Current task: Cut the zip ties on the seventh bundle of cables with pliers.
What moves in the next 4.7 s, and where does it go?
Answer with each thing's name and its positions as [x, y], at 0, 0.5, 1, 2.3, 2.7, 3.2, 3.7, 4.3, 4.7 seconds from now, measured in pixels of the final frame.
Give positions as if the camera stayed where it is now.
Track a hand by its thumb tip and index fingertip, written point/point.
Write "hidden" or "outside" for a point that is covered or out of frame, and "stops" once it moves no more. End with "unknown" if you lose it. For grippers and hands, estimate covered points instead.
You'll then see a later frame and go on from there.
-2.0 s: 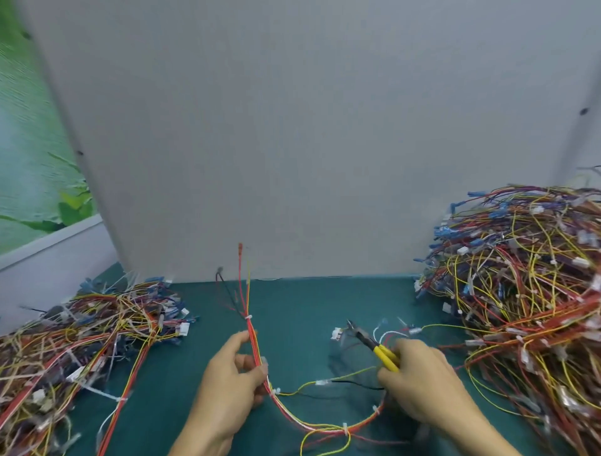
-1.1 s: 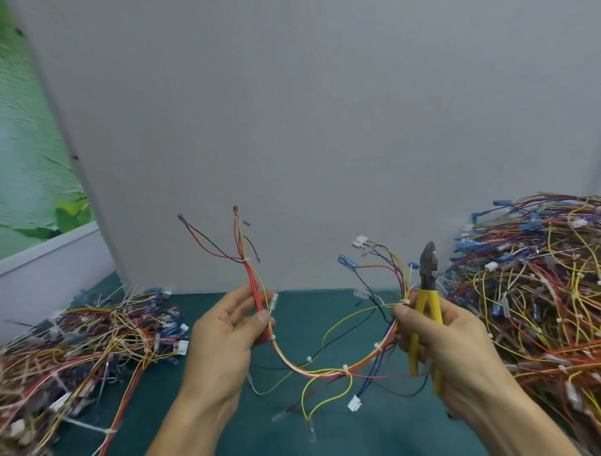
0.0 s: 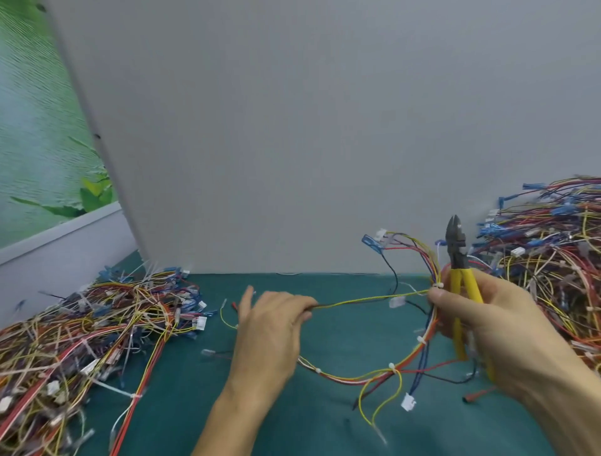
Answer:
yellow-handled cutting pliers: [463, 282] [446, 292] [453, 285] [463, 291] [441, 303] [424, 297] [373, 332] [427, 289] [560, 181]
red and yellow cable bundle (seventh): [366, 378] [352, 383] [347, 352] [361, 357] [358, 403] [374, 356] [341, 318] [385, 307] [498, 220]
left hand: [305, 315]/[317, 308] [293, 330]/[262, 337] [281, 302]/[280, 284] [261, 283]/[264, 265] [302, 324]/[292, 342] [388, 365]/[388, 372] [357, 322]/[371, 329] [366, 331]/[371, 313] [355, 327]/[363, 327]
right hand: [424, 293]/[430, 293] [410, 304]/[415, 307] [418, 294]/[421, 301] [437, 307]/[439, 311] [406, 319]/[413, 311] [391, 311]/[405, 309] [349, 335]/[375, 343] [406, 290]/[416, 313] [523, 176]/[520, 201]

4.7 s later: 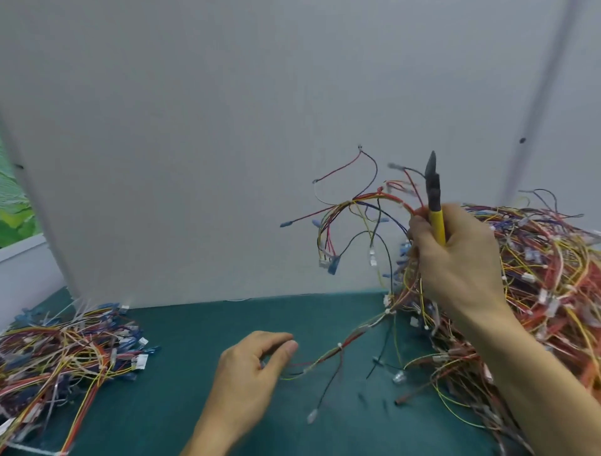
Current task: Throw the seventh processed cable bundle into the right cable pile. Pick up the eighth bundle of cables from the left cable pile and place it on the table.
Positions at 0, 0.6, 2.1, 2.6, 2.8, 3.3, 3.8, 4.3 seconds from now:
yellow-handled cutting pliers: [436, 214] [557, 121] [406, 240] [313, 395] [313, 396] [310, 396] stops
red and yellow cable bundle (seventh): [399, 244] [549, 170] hidden hidden hidden hidden hidden hidden
red and yellow cable bundle (eighth): [80, 418] [80, 418] [80, 418] [80, 418] [80, 418] [29, 429] [31, 416] [18, 407]
left hand: [295, 346]/[301, 345] [297, 390]/[290, 365] [290, 408]/[278, 393] [279, 402]/[262, 397] [269, 395]/[254, 382] [125, 367]/[82, 385] [104, 344]/[109, 361] [93, 343]/[109, 356]
right hand: [412, 211]/[413, 229] [547, 139]/[545, 148] [406, 254]/[429, 237] [302, 388]/[303, 373] [303, 407]/[307, 389] [292, 393]/[291, 373] [291, 392]/[288, 371] [305, 373]/[321, 403]

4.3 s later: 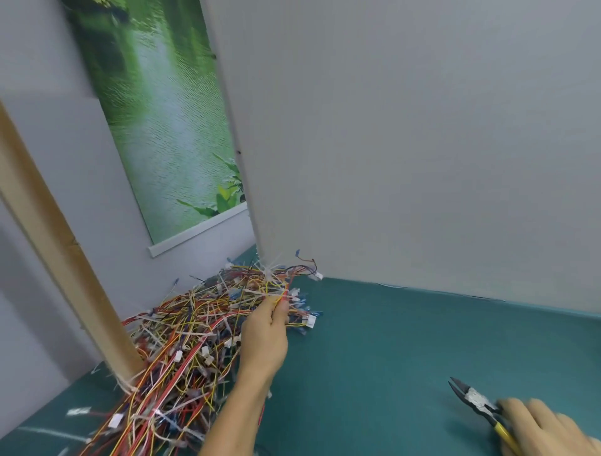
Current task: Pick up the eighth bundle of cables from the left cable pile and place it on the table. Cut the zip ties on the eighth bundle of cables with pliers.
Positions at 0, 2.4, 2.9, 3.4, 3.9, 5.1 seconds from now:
yellow-handled cutting pliers: [498, 423] [489, 420] [494, 424] [519, 408] outside outside
red and yellow cable bundle (eighth): [263, 334] hidden hidden [337, 220] outside [568, 406]
right hand: [502, 397]/[514, 439] [481, 423]/[476, 403] outside [520, 403]/[520, 404] outside outside

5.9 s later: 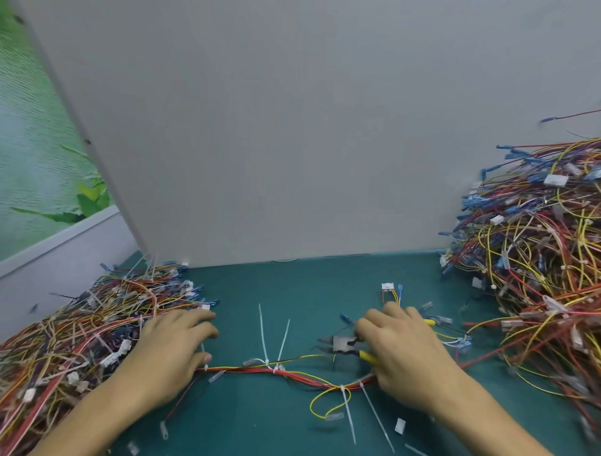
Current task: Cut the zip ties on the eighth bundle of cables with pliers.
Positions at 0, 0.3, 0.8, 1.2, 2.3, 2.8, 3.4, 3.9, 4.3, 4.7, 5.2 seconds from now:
yellow-handled cutting pliers: [364, 352] [371, 360] [383, 369] [399, 312] [399, 336] [400, 337] [402, 339] [408, 339] [407, 339] [409, 338] [398, 326]
red and yellow cable bundle (eighth): [315, 381] [318, 382] [330, 402] [325, 400] [330, 425] [335, 441] [328, 433] [335, 443] [333, 438] [333, 436] [325, 412]
left hand: [221, 350]/[228, 328] [290, 367]/[288, 350] [292, 262]/[303, 257] [227, 298]/[226, 293] [203, 329]/[205, 328] [253, 352]/[249, 332] [209, 363]/[205, 339] [273, 331]/[280, 321] [197, 366]/[200, 351] [187, 373]/[179, 378] [260, 324]/[265, 314]
right hand: [373, 345]/[359, 335] [375, 352]/[368, 348] [388, 380]/[387, 371] [385, 327]/[386, 318] [393, 334]/[407, 333] [393, 338]/[405, 335] [394, 343]/[407, 336] [394, 349]/[413, 339] [393, 348]/[412, 338] [396, 345]/[415, 339] [375, 334]/[397, 338]

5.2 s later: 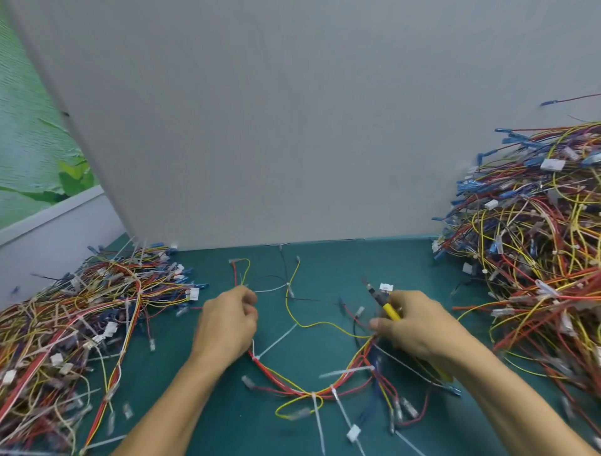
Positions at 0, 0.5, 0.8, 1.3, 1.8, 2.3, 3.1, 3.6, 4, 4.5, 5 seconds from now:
yellow-handled cutting pliers: [389, 309] [386, 313] [356, 358] [366, 345] [369, 344] [371, 309] [344, 334] [354, 332] [357, 331] [361, 326] [420, 275]
red and yellow cable bundle (eighth): [315, 393] [325, 391] [323, 393] [324, 388] [327, 384] [326, 388] [327, 382] [333, 380] [333, 381] [336, 383] [348, 383]
left hand: [251, 307]/[256, 297] [341, 388]/[337, 373] [343, 401]/[350, 382] [326, 401]/[339, 389] [332, 372]/[333, 372] [338, 388]/[331, 382] [328, 383]/[321, 380] [321, 379]/[354, 365] [355, 379]/[356, 373] [349, 376]/[349, 385] [350, 384]/[344, 388]
right hand: [366, 318]/[388, 322] [374, 334]/[384, 313] [363, 367]/[359, 349] [374, 350]/[381, 348] [378, 352]/[381, 346] [362, 324]/[366, 315] [341, 340]/[342, 336] [344, 343]/[348, 336] [348, 343]/[354, 338] [350, 337]/[362, 336] [392, 265]/[396, 277]

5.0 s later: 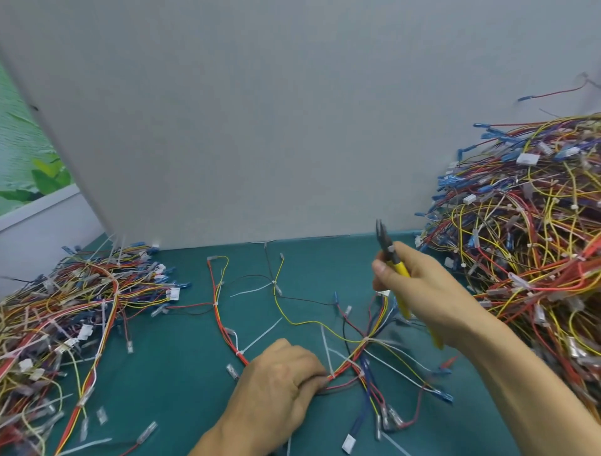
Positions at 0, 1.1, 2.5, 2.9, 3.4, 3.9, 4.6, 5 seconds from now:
yellow-handled cutting pliers: [399, 270] [381, 326] [380, 330] [403, 317] [400, 309] [407, 330] [402, 339] [401, 340]
red and yellow cable bundle (eighth): [329, 380] [323, 395] [321, 409] [326, 404] [329, 402] [330, 398] stops
left hand: [330, 380]/[325, 385] [361, 324]/[360, 334] [259, 313]/[241, 278] [348, 325]/[351, 309] [375, 340]/[366, 335] [357, 330]/[355, 330] [348, 326]/[354, 333] [348, 327]/[354, 333]
right hand: [372, 260]/[376, 273] [365, 340]/[383, 346] [364, 347]/[380, 346] [392, 346]/[399, 324] [398, 329]/[404, 319] [430, 345]/[417, 336] [426, 341]/[427, 342] [415, 334]/[423, 342]

